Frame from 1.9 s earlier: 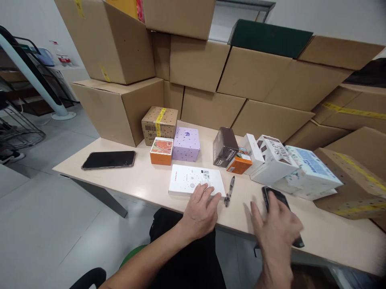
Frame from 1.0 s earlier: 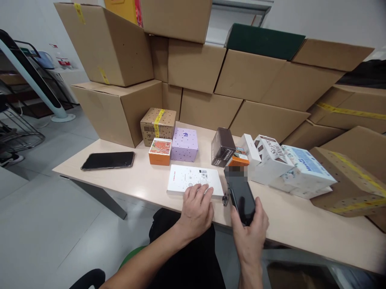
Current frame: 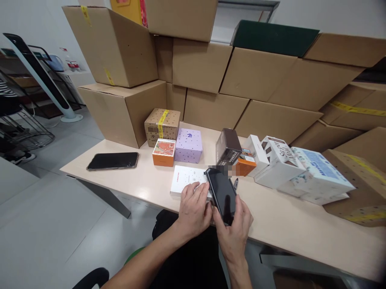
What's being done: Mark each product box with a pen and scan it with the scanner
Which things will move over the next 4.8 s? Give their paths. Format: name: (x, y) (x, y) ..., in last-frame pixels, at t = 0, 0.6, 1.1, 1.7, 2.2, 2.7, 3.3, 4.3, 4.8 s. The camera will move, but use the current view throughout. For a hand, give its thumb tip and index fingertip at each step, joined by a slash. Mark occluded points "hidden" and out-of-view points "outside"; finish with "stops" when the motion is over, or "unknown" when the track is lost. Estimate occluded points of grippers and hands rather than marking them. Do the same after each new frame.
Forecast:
black handheld scanner: (222, 194) (223, 194) (250, 205) (270, 213) (275, 215) stops
flat white box: (195, 181) (195, 181) (195, 181) (195, 181) (202, 187) (199, 191) (191, 132) (189, 135) (189, 135)
dark brown food box: (228, 147) (228, 147) (228, 147) (228, 147) (228, 147) (228, 147) (228, 147) (215, 177) (209, 188)
left hand: (208, 203)/(210, 184) (208, 203)/(210, 184) (208, 203)/(212, 186) (204, 202)/(209, 190) (185, 206)/(184, 182) (177, 207)/(183, 185) (202, 150)/(190, 138) (205, 185)/(209, 170) (185, 186)/(185, 172)
right hand: (216, 208)/(237, 194) (216, 209)/(240, 196) (240, 215)/(267, 204) (263, 220)/(282, 213) (222, 205)/(227, 192) (230, 204)/(234, 194) (239, 207)/(239, 200) (239, 204)/(241, 195) (229, 204)/(233, 188)

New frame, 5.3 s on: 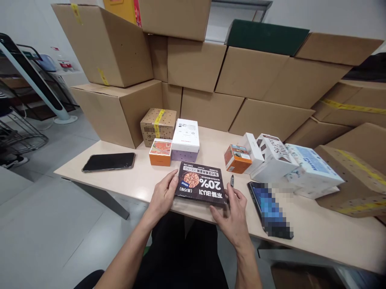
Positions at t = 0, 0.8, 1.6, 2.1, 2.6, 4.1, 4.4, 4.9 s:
black and clear pen: (232, 182) (232, 182) (231, 189) (231, 191) (246, 190) (232, 180) (232, 180) (240, 195)
left hand: (176, 177)/(178, 170) (171, 179)/(177, 169) (181, 189)/(180, 170) (183, 180)/(180, 173) (187, 178)/(181, 183) (187, 182)/(195, 178) stops
right hand: (211, 205)/(228, 183) (216, 204)/(224, 184) (224, 192)/(228, 178) (235, 195)/(223, 186) (240, 187)/(241, 186) (215, 175)/(214, 177) (215, 175)/(213, 177) (240, 192)/(233, 179)

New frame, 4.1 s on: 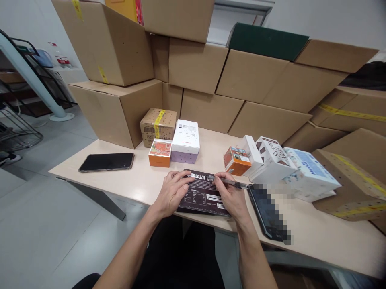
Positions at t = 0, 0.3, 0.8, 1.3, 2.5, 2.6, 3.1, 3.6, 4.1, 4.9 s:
black handheld scanner: (268, 213) (268, 213) (268, 213) (268, 213) (216, 191) (216, 190) (215, 191) (215, 191) (215, 192) (220, 194)
dark brown food box: (203, 193) (203, 194) (205, 192) (204, 189) (198, 188) (198, 187) (197, 185) (197, 185) (197, 185) (201, 190)
black and clear pen: (234, 184) (234, 184) (241, 198) (232, 187) stops
left hand: (187, 184)/(195, 180) (186, 184)/(195, 179) (185, 183)/(194, 178) (185, 181)/(192, 175) (193, 193)/(201, 185) (193, 193)/(201, 182) (194, 192)/(203, 178) stops
right hand: (215, 177)/(214, 179) (215, 177)/(213, 180) (239, 194)/(233, 181) (243, 201)/(241, 186) (207, 203)/(232, 188) (207, 204)/(232, 189) (206, 205)/(231, 190) (206, 206)/(231, 191) (206, 205)/(230, 190) (212, 207)/(238, 191)

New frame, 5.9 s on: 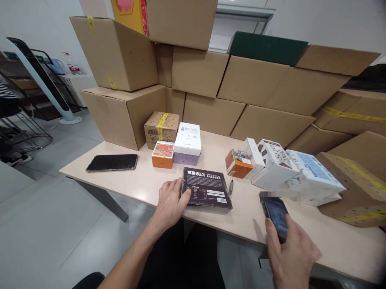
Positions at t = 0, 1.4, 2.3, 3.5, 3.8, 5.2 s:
black handheld scanner: (277, 218) (282, 224) stops
dark brown food box: (206, 189) (207, 146) stops
black and clear pen: (231, 188) (231, 188) (231, 188) (231, 188) (231, 188) (249, 185)
small orange box: (238, 164) (238, 164) (231, 176) (195, 185) (198, 181) (207, 182)
left hand: (188, 189)/(187, 178) (191, 194)/(193, 181) (194, 194)/(195, 181) (187, 195)/(185, 177) (193, 197)/(191, 176) (203, 195)/(207, 184)
right hand: (266, 221)/(279, 214) (209, 155)/(219, 149) (238, 188)/(249, 177) (207, 195)/(209, 181) (211, 193)/(208, 182) (243, 181)/(241, 177)

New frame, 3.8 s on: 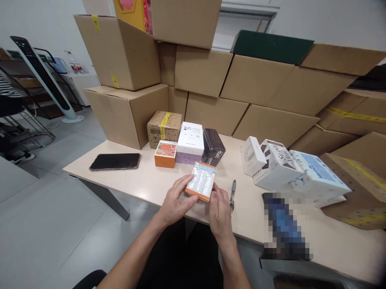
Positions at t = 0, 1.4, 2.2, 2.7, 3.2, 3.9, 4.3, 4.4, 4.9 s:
black and clear pen: (232, 195) (257, 187) (231, 165) (226, 165) (226, 166) (256, 182) (232, 190) (231, 192) (233, 186)
small orange box: (201, 181) (211, 183) (207, 182) (206, 182) (206, 182) (210, 182) stops
left hand: (196, 197)/(194, 176) (207, 195)/(210, 184) stops
right hand: (214, 193)/(211, 182) (247, 182)/(245, 178) (213, 166)/(213, 171) (210, 166)/(210, 172) (210, 166)/(210, 172) (239, 172)/(236, 166) (236, 191)/(228, 177) (234, 189)/(227, 178) (268, 223)/(294, 223)

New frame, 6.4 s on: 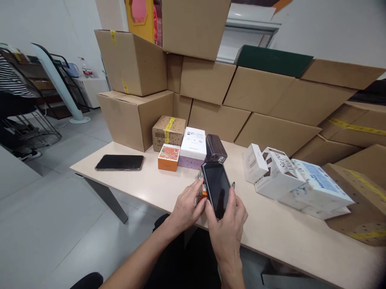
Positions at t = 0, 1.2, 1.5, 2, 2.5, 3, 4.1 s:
black handheld scanner: (217, 189) (218, 189) (218, 188) (243, 204) (288, 239) stops
small orange box: (202, 185) (203, 185) (202, 184) (211, 185) (211, 185) (211, 185) (223, 158)
left hand: (203, 198)/(204, 178) (203, 198)/(204, 177) (204, 198)/(204, 176) (204, 198)/(204, 178) (203, 199)/(204, 178) (195, 202)/(202, 179) (195, 197)/(198, 179)
right hand: (208, 202)/(232, 187) (208, 202)/(232, 186) (208, 202)/(234, 187) (232, 214)/(262, 203) (278, 241)/(308, 240) (210, 200)/(224, 184) unknown

